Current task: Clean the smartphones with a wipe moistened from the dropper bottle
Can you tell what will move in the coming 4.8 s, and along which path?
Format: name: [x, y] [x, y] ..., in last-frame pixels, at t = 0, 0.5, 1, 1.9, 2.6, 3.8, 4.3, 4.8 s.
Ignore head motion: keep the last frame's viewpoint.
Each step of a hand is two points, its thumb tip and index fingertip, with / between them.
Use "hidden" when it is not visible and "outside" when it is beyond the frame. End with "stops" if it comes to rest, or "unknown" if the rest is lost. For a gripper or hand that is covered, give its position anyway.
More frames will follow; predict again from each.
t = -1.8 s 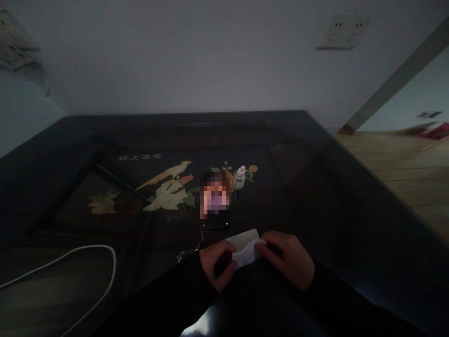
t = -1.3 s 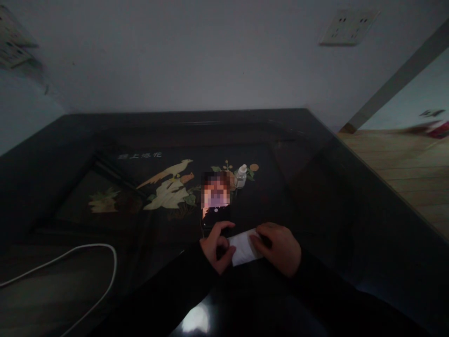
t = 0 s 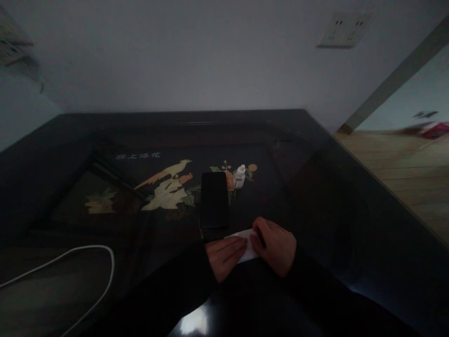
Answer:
white wipe: [246, 245] [245, 243] [243, 245] [241, 204] stops
left hand: [238, 258]/[248, 250] [231, 297]/[249, 261] [228, 302]/[242, 256] [258, 249]/[248, 216] [259, 251]/[245, 213] unknown
right hand: [255, 235]/[254, 233] [252, 264]/[242, 247] [252, 308]/[245, 255] [256, 228]/[248, 216] [250, 209]/[236, 199] [303, 184]/[299, 185] [281, 191]/[273, 193] [236, 201]/[229, 192]

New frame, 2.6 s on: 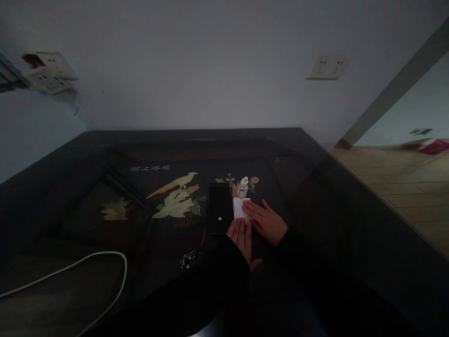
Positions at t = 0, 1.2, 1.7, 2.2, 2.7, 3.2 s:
right hand: [253, 219]/[241, 209] [302, 195]/[300, 196] [281, 201]/[275, 203] [241, 210]/[234, 201] [242, 213]/[234, 204] [242, 214]/[235, 207]

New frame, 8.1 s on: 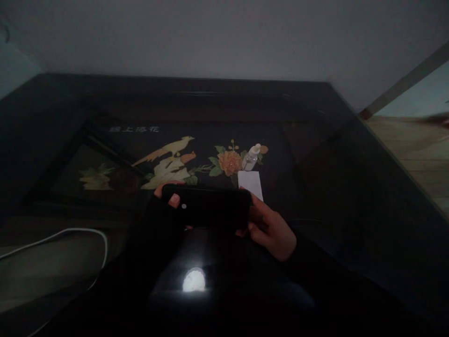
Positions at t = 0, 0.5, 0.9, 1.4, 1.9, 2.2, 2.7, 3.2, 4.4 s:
smartphone: [207, 207] [211, 215] [210, 217] [212, 217] [206, 203] [214, 205] [217, 225] [226, 232] [222, 188]
black phone case with charm: [207, 207] [211, 215] [210, 217] [212, 217] [206, 202] [213, 201] [213, 219] [213, 226] [170, 197]
left hand: [182, 194]/[183, 187] [187, 200]/[188, 190] [190, 203]/[184, 189] [189, 201]/[184, 188] [187, 196]/[177, 185] [202, 219]/[194, 208] [205, 251]/[207, 228] [212, 275]/[218, 254] [151, 186]/[150, 186]
right hand: [248, 228]/[239, 191] [257, 215]/[238, 200] [258, 218]/[239, 207] [258, 219]/[239, 208] [260, 200]/[250, 185] [260, 199]/[254, 177] [263, 201]/[252, 192] [250, 213]/[252, 187] [199, 174]/[213, 147]

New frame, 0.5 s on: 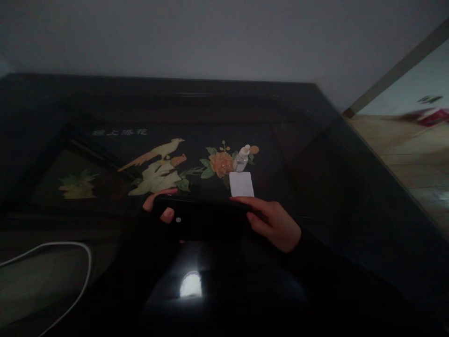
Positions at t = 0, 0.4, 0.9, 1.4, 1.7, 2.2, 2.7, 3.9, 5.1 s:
smartphone: [201, 219] [201, 220] [203, 220] [196, 207] [204, 209] [207, 230] [217, 236] [213, 190] [208, 184]
black phone case with charm: [201, 219] [201, 220] [203, 220] [196, 205] [202, 204] [202, 223] [203, 231] [158, 202] [176, 188]
left hand: [175, 205]/[176, 195] [178, 208]/[173, 194] [177, 205]/[173, 192] [175, 201]/[165, 189] [191, 223]/[184, 212] [194, 258]/[197, 233] [203, 282]/[209, 260] [137, 192]/[136, 191] [167, 202]/[166, 181]
right hand: [249, 216]/[230, 201] [250, 219]/[231, 209] [250, 220]/[230, 210] [251, 201]/[240, 186] [251, 200]/[244, 178] [252, 202]/[242, 193] [240, 215]/[242, 189] [188, 177]/[203, 148] [191, 172]/[210, 151]

